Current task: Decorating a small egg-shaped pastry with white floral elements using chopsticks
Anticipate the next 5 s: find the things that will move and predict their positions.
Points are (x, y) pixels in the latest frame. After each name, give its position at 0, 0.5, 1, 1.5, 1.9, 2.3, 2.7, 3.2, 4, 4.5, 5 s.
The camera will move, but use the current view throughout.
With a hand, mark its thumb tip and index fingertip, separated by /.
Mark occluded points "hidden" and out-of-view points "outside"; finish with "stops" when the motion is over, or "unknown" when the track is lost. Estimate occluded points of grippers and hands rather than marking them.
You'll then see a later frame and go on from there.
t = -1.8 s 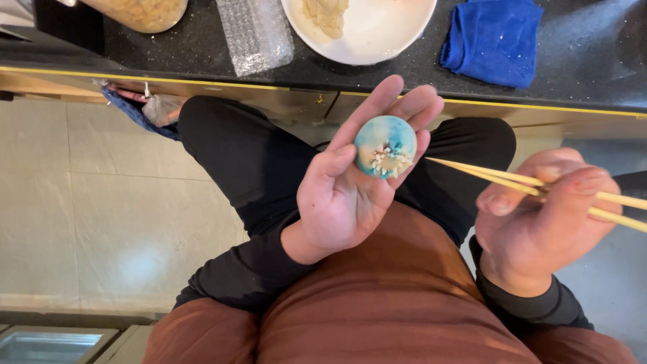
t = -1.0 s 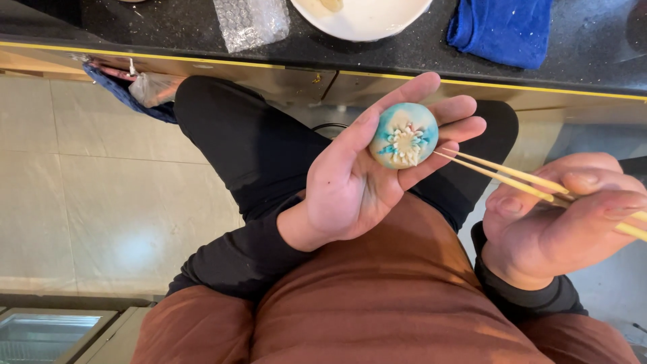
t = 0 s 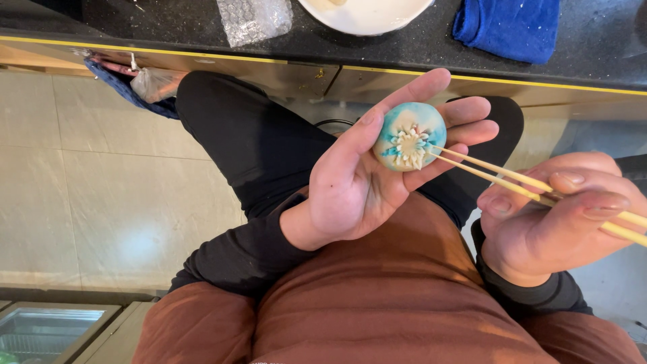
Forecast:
blue and cream flower pastry: (409, 136) (403, 133) (401, 132) (400, 132) (400, 132) (400, 134) (400, 135) (401, 134) (400, 131) (400, 130) (392, 120)
pair of pointed wooden chopsticks: (538, 189) (550, 194) (536, 178) (531, 178) (531, 178) (532, 178) (531, 179) (529, 182) (533, 183) (539, 184) (557, 191)
left hand: (382, 115)/(443, 77) (376, 118)/(437, 70) (372, 122)/(432, 72) (371, 119)/(431, 72) (370, 119)/(430, 72) (369, 119)/(429, 73) (370, 120)/(428, 74) (370, 119)/(428, 73) (369, 117)/(428, 70) (371, 115)/(428, 68) (355, 93)/(413, 61)
right hand: (616, 195)/(568, 178) (600, 176)/(579, 181) (600, 160)/(551, 167) (595, 170)/(548, 166) (594, 168)/(543, 167) (591, 167)/(546, 168) (587, 167)/(544, 168) (586, 170)/(541, 175) (599, 177)/(553, 179) (609, 175)/(562, 175) (631, 176)/(576, 189)

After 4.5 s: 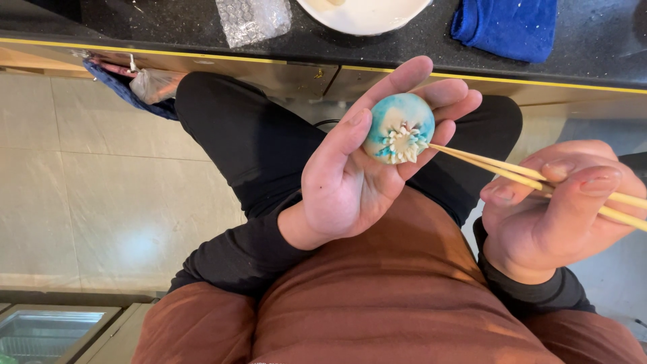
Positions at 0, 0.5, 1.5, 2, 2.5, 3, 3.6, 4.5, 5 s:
pair of pointed wooden chopsticks: (538, 181) (556, 188) (545, 178) (540, 175) (543, 177) (543, 176) (550, 173) (537, 171) (536, 172)
left hand: (370, 113)/(426, 66) (354, 91)/(411, 60) (379, 105)/(448, 84) (379, 106)/(449, 85) (378, 106)/(449, 85) (379, 109)/(452, 87) (376, 114)/(445, 80) (372, 120)/(439, 80) (371, 120)/(439, 82)
right hand: (607, 171)/(560, 172) (629, 172)/(574, 186) (619, 174)/(563, 171) (610, 166)/(560, 166) (620, 170)/(565, 171) (616, 165)/(565, 166) (626, 159)/(560, 163) (593, 152)/(544, 170) (595, 155)/(550, 167)

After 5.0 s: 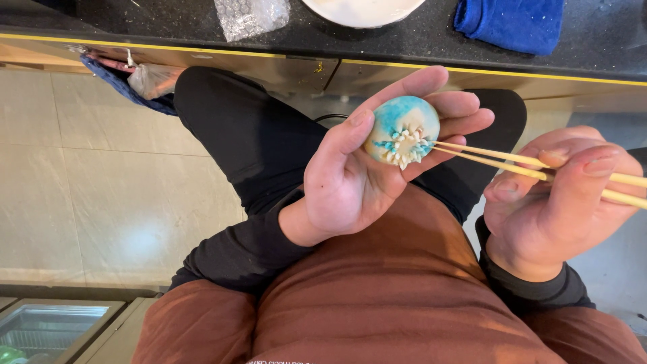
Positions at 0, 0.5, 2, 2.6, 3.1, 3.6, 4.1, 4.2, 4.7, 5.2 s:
pair of pointed wooden chopsticks: (542, 169) (540, 170) (563, 166) (538, 170) (539, 172) (540, 173) (540, 168) (539, 168) (551, 169) (544, 159)
left hand: (372, 115)/(442, 76) (373, 115)/(440, 74) (381, 95)/(448, 79) (380, 92)/(447, 90) (377, 92)/(445, 90) (378, 93)/(445, 88) (379, 93)/(448, 88) (378, 93)/(449, 90) (374, 92)/(441, 86) (374, 95)/(433, 85)
right hand: (604, 151)/(556, 163) (603, 157)/(563, 164) (645, 153)/(583, 156) (610, 166)/(562, 160) (615, 165)/(564, 161) (617, 164)/(562, 163) (610, 164)/(567, 157) (606, 163)/(567, 155) (614, 153)/(573, 162) (595, 144)/(550, 147)

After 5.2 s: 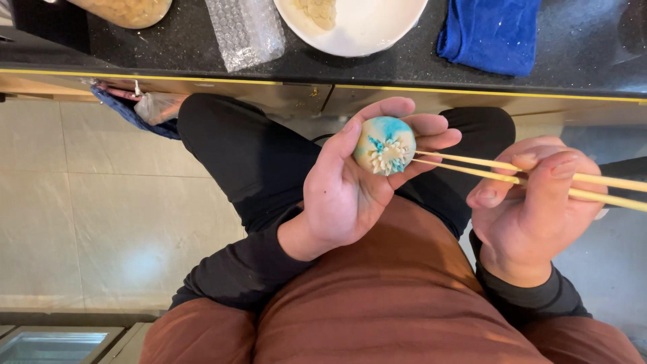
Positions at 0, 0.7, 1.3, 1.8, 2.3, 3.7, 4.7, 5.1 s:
pair of pointed wooden chopsticks: (520, 174) (514, 176) (512, 176) (513, 182) (515, 186) (541, 179) (523, 183) (520, 184)
left hand: (359, 120)/(412, 110) (360, 123)/(411, 116) (359, 122)/(413, 117) (358, 124)/(410, 117) (357, 125)/(410, 116) (372, 111)/(427, 110) (365, 109)/(434, 117) (365, 109)/(434, 117)
right hand: (562, 159)/(525, 162) (546, 159)/(523, 170) (544, 159)/(524, 175) (553, 164)/(516, 181) (557, 172)/(524, 177) (604, 167)/(557, 166) (586, 177)/(544, 170) (575, 181)/(542, 176)

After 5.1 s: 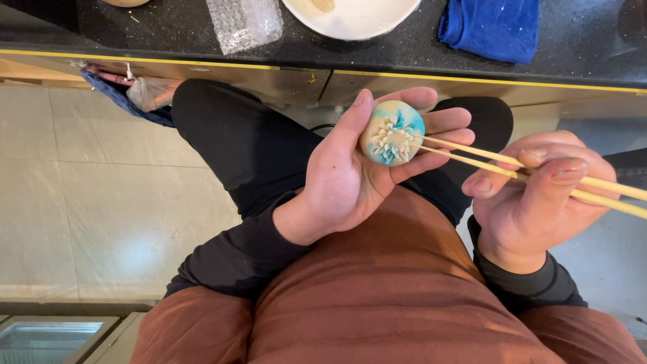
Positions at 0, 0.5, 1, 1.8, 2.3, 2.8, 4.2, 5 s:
pair of pointed wooden chopsticks: (521, 169) (522, 172) (530, 167) (521, 166) (519, 168) (520, 171) (554, 168) (532, 176)
left hand: (366, 92)/(436, 101) (367, 91)/(436, 101) (368, 97)/(423, 103) (366, 103)/(420, 107) (365, 105)/(419, 106) (364, 107)/(419, 106) (375, 111)/(422, 72) (376, 104)/(430, 108)
right hand: (577, 164)/(542, 162) (578, 167)/(548, 162) (588, 152)/(540, 159) (566, 148)/(530, 153) (559, 148)/(531, 159) (566, 152)/(527, 163) (610, 147)/(554, 164) (596, 167)/(550, 161)

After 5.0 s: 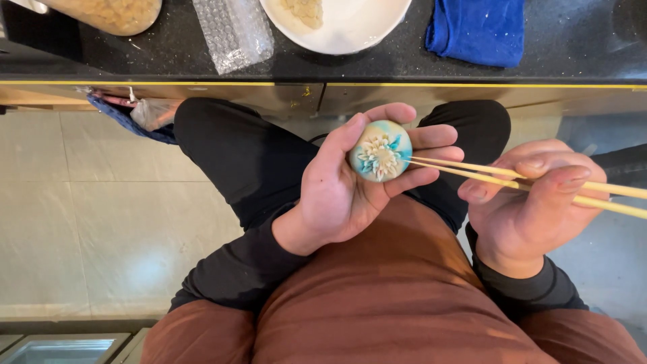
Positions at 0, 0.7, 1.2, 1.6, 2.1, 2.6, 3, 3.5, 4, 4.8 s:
pair of pointed wooden chopsticks: (519, 180) (509, 181) (509, 180) (519, 182) (517, 174) (508, 173) stops
left hand: (363, 117)/(414, 118) (363, 120)/(414, 122) (363, 120)/(414, 122) (360, 121)/(412, 121) (358, 122)/(403, 121) (358, 119)/(402, 118) (357, 121)/(401, 117) (355, 119)/(399, 118) (357, 120)/(402, 121) (353, 117)/(400, 115)
right hand: (578, 169)/(537, 164) (564, 173)/(530, 167) (563, 170)/(530, 167) (570, 168)/(537, 168) (558, 151)/(510, 172) (540, 152)/(506, 189) (542, 154)/(504, 187) (540, 154)/(512, 174) (545, 152)/(513, 171) (553, 154)/(526, 158)

